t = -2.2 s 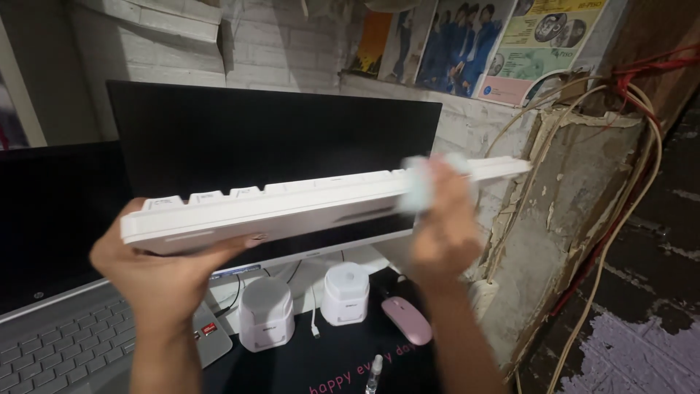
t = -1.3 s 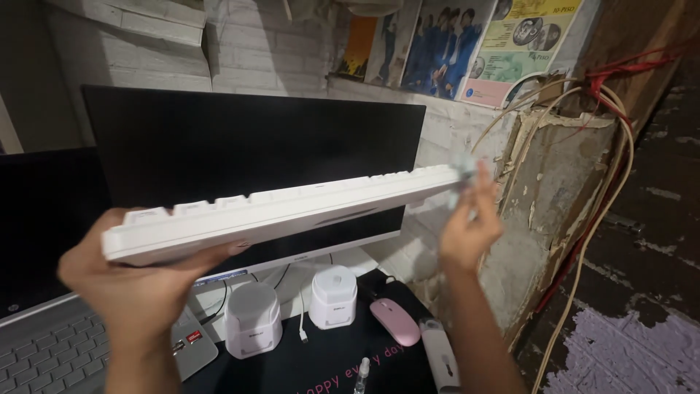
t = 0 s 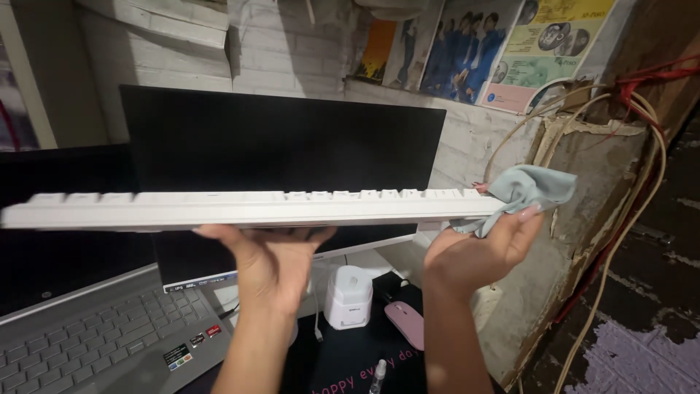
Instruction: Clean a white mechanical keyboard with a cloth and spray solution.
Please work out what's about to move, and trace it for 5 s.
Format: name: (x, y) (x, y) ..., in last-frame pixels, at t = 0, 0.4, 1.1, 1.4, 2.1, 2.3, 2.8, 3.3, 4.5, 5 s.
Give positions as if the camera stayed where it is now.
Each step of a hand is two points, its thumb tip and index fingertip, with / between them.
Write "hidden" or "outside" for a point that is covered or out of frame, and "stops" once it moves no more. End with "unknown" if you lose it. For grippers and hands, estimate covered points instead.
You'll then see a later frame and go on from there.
white mechanical keyboard: (268, 212) (269, 217) (263, 216) (245, 219) (247, 210) (255, 210) (252, 211) (317, 213) (345, 194) (333, 213)
light blue cleaning cloth: (523, 194) (505, 179) (306, 209) (448, 170) (437, 157) (380, 180) (462, 174) (571, 186) (399, 65) (312, 121)
left hand: (210, 232)/(276, 188) (235, 239)/(298, 193) (212, 243)/(280, 193) (210, 251)/(263, 185) (203, 240)/(250, 184) (221, 237)/(274, 188) (221, 236)/(278, 188) (229, 235)/(310, 184) (244, 222)/(347, 212) (261, 248)/(350, 233)
right hand: (533, 212)/(522, 185) (506, 196)/(498, 174) (319, 230)/(303, 202) (447, 195)/(446, 165) (445, 179)/(447, 150) (367, 210)/(371, 177) (461, 197)/(464, 171) (581, 219)/(582, 188) (399, 88)/(408, 104) (311, 150)/(329, 146)

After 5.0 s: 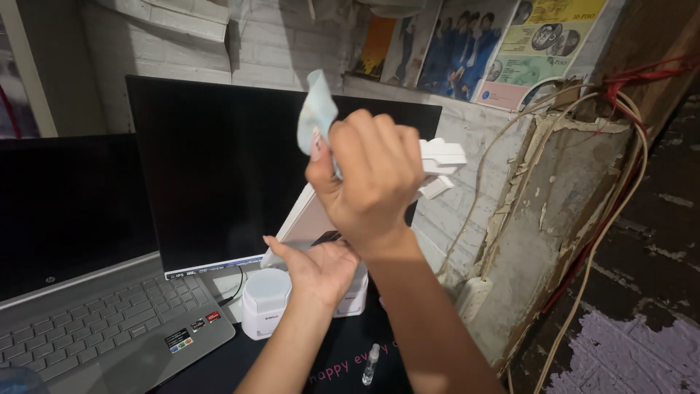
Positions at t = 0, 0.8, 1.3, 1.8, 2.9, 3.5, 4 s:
white mechanical keyboard: (334, 202) (326, 207) (330, 207) (332, 223) (342, 222) (324, 226) (332, 222)
light blue cleaning cloth: (317, 112) (275, 154) (255, 205) (361, 193) (309, 217) (379, 207) (241, 225)
left hand: (264, 237)/(350, 224) (245, 235)/(320, 211) (252, 231)/(298, 188) (254, 238)/(314, 216) (258, 239)/(316, 199) (244, 241)/(311, 215) (251, 248)/(303, 214)
right hand: (315, 139)/(333, 136) (276, 179)/(289, 174) (267, 226)/(265, 204) (377, 210)/(366, 185) (317, 245)/(326, 211) (394, 221)/(392, 191) (256, 238)/(251, 211)

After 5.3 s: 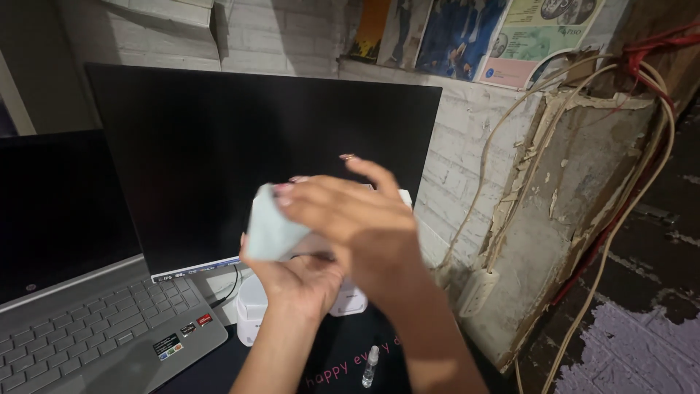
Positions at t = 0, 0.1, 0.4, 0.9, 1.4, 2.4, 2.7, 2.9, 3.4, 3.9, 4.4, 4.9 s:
white mechanical keyboard: (328, 228) (322, 230) (318, 223) (321, 223) (315, 221) (320, 221) (324, 223) (317, 220) (323, 217) (337, 217) (371, 219) (312, 210)
light blue cleaning cloth: (273, 227) (305, 208) (394, 196) (431, 204) (406, 221) (409, 253) (358, 263) (435, 241) (402, 174) (426, 171) (501, 164) hidden
left hand: (242, 234)/(307, 203) (238, 233)/(304, 203) (233, 240)/(304, 211) (233, 241)/(307, 212) (235, 236)/(304, 207) (242, 234)/(310, 213) (244, 240)/(303, 212) (235, 236)/(308, 210) (237, 230)/(307, 205) (240, 231)/(315, 200) (241, 234)/(341, 194) (245, 226)/(341, 241)
right hand: (308, 211)/(292, 197) (333, 205)/(318, 193) (403, 207)/(401, 185) (402, 220)/(398, 213) (377, 239)/(374, 237) (387, 255)/(405, 245) (362, 268)/(368, 255) (419, 239)/(418, 236) (426, 177)/(398, 173) (459, 173)/(432, 164) (549, 168)/(517, 158) unknown

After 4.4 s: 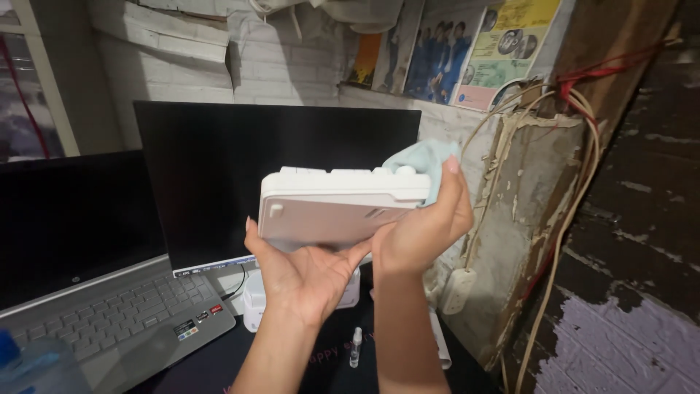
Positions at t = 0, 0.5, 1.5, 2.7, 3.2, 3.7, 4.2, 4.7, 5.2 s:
white mechanical keyboard: (337, 207) (284, 191) (307, 233) (311, 267) (309, 274) (280, 267) (253, 257) (239, 251) (232, 252)
light blue cleaning cloth: (424, 164) (461, 117) (133, 211) (372, 233) (166, 260) (258, 266) (333, 314) (310, 363) (310, 363)
left hand: (242, 220)/(321, 193) (245, 212)/(320, 229) (229, 256)/(230, 270) (266, 278)/(310, 254) (264, 280)/(291, 264) (292, 268)/(270, 247) (211, 272)/(257, 243) (181, 297)/(231, 228) (183, 296)/(225, 228)
right hand: (456, 166)/(435, 160) (440, 119)/(386, 138) (106, 247)/(137, 249) (384, 260)/(399, 247) (193, 293)/(164, 278) (304, 286)/(284, 261) (363, 303)/(359, 284) (378, 325)/(365, 309) (354, 357)/(356, 332)

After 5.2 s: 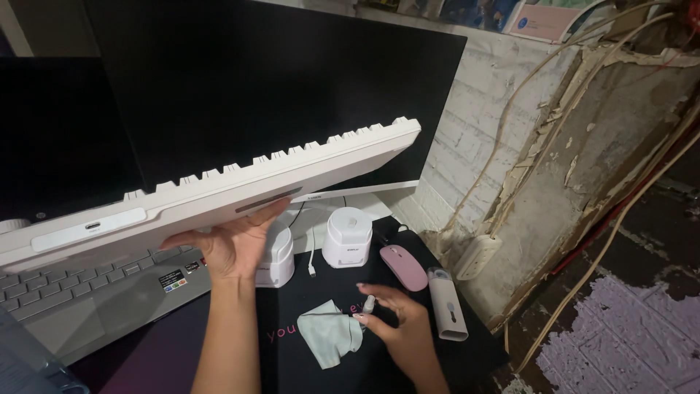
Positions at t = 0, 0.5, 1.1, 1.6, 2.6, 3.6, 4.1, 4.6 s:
white mechanical keyboard: (224, 197) (241, 205) (279, 214) (280, 219) (280, 227) (261, 224) (254, 226) (234, 211)
small clear spray bottle: (366, 310) (388, 262) (303, 233) (281, 247) (276, 257) (394, 241) (430, 226) (392, 269)
left hand: (164, 247)/(215, 167) (176, 242)/(240, 180) (224, 232)/(269, 204) (236, 231)/(255, 203) (239, 226)/(254, 212) (227, 224)/(241, 212) (220, 230)/(235, 212) (170, 240)/(235, 180)
right hand: (361, 316)/(365, 289) (400, 262)/(380, 255) (336, 229)/(298, 249) (305, 244)/(286, 284) (298, 258)/(289, 297) (409, 236)/(381, 270) (439, 220)/(411, 255) (383, 276)/(389, 267)

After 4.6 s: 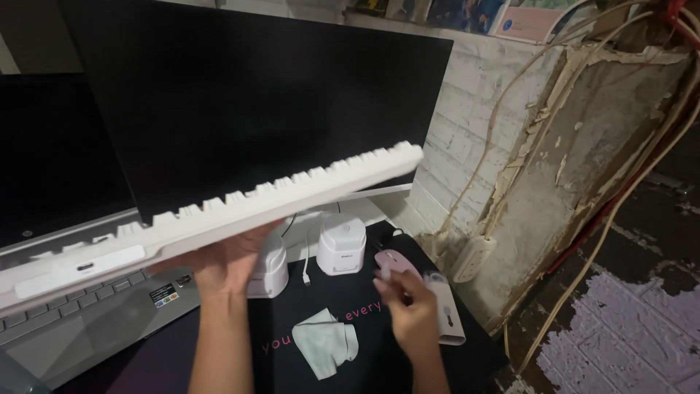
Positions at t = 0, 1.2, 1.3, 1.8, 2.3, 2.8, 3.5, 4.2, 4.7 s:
white mechanical keyboard: (224, 222) (229, 220) (229, 218) (237, 213) (254, 222) (256, 230) (263, 230) (270, 235) (270, 235)
light blue cleaning cloth: (325, 343) (314, 329) (311, 293) (192, 234) (172, 222) (231, 216) (228, 223) (227, 231) (377, 207)
small clear spray bottle: (386, 277) (325, 308) stops
left hand: (158, 255)/(225, 191) (155, 263)/(220, 195) (169, 248)/(225, 201) (178, 252)/(229, 205) (195, 241)/(225, 210) (220, 233)/(236, 214) (218, 233)/(232, 220) (229, 227)/(244, 221) (227, 231)/(242, 223)
right hand: (379, 283)/(385, 274) (324, 331)/(320, 325) (332, 301)/(336, 290) (186, 260)/(178, 244) (200, 250)/(187, 230) (247, 257)/(227, 233) (240, 258)/(231, 239) (245, 262)/(237, 245) (381, 228)/(378, 209)

